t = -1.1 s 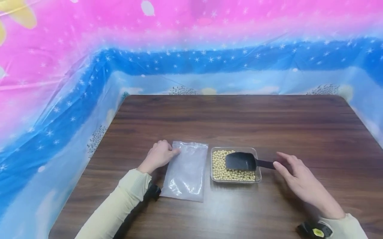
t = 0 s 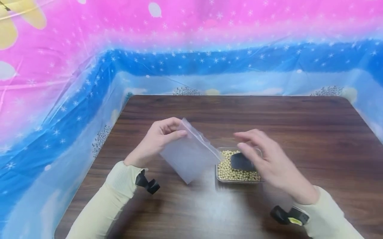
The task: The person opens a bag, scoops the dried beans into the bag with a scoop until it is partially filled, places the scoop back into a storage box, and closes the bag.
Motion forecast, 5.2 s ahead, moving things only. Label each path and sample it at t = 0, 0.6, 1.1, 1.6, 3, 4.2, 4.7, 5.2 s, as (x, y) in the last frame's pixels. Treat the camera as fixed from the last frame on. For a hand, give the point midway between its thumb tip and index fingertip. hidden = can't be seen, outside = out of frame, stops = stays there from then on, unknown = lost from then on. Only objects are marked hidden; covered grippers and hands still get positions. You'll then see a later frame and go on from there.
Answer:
clear plastic zip bag: (190, 151) (201, 141) (200, 139) (200, 139) (208, 144) (201, 144) (203, 146) (204, 146)
black plastic scoop: (241, 162) (241, 162) (241, 162) (241, 162) (241, 162) (255, 162) (255, 160) (266, 157)
left hand: (185, 132) (209, 146) (200, 147) (214, 149) (209, 139) (200, 131) (204, 134) (206, 135)
right hand: (232, 141) (212, 149) (220, 144) (216, 140) (207, 154) (271, 154) (272, 150) (278, 145)

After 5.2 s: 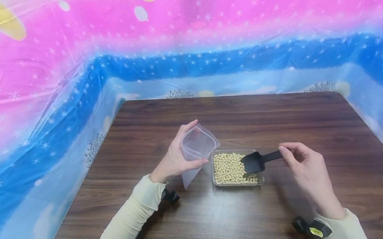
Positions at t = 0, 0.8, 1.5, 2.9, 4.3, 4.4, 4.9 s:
black plastic scoop: (259, 161) (260, 154) (240, 134) (258, 153) (256, 152) (257, 148) (240, 134)
right hand: (272, 146) (273, 146) (266, 126) (273, 135) (269, 146) (271, 142) (264, 127)

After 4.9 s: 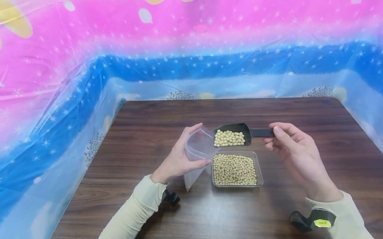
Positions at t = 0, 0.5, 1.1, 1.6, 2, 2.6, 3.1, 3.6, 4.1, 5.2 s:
black plastic scoop: (241, 135) (230, 133) (230, 137) (247, 136) (257, 165) (250, 167) (254, 158) (251, 137) (236, 136) (235, 139)
right hand: (265, 129) (256, 128) (256, 130) (272, 131) (266, 151) (263, 158) (269, 153) (274, 136) (264, 133) (264, 135)

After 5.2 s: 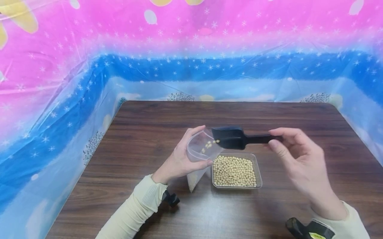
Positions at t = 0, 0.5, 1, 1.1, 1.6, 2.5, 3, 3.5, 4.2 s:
black plastic scoop: (237, 139) (258, 161) (252, 164) (250, 165) (249, 163) (248, 138) (235, 140) (233, 142) (259, 162)
right hand: (266, 136) (261, 147) (263, 151) (263, 153) (262, 157) (273, 137) (263, 141) (259, 144) (261, 146)

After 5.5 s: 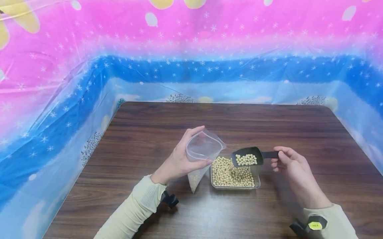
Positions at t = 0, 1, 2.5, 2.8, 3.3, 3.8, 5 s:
black plastic scoop: (254, 157) (237, 138) (254, 165) (249, 165) (248, 162) (259, 145) (235, 135)
right hand: (267, 149) (264, 135) (261, 149) (263, 154) (262, 155) (276, 142) (260, 131)

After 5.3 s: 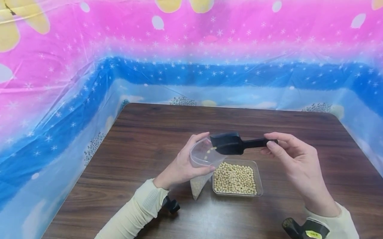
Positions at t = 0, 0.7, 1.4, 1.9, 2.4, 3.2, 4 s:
black plastic scoop: (236, 143) (256, 164) (248, 169) (251, 161) (257, 144) (233, 143) (256, 135)
right hand: (264, 137) (263, 147) (256, 154) (261, 149) (271, 136) (259, 141) (281, 131)

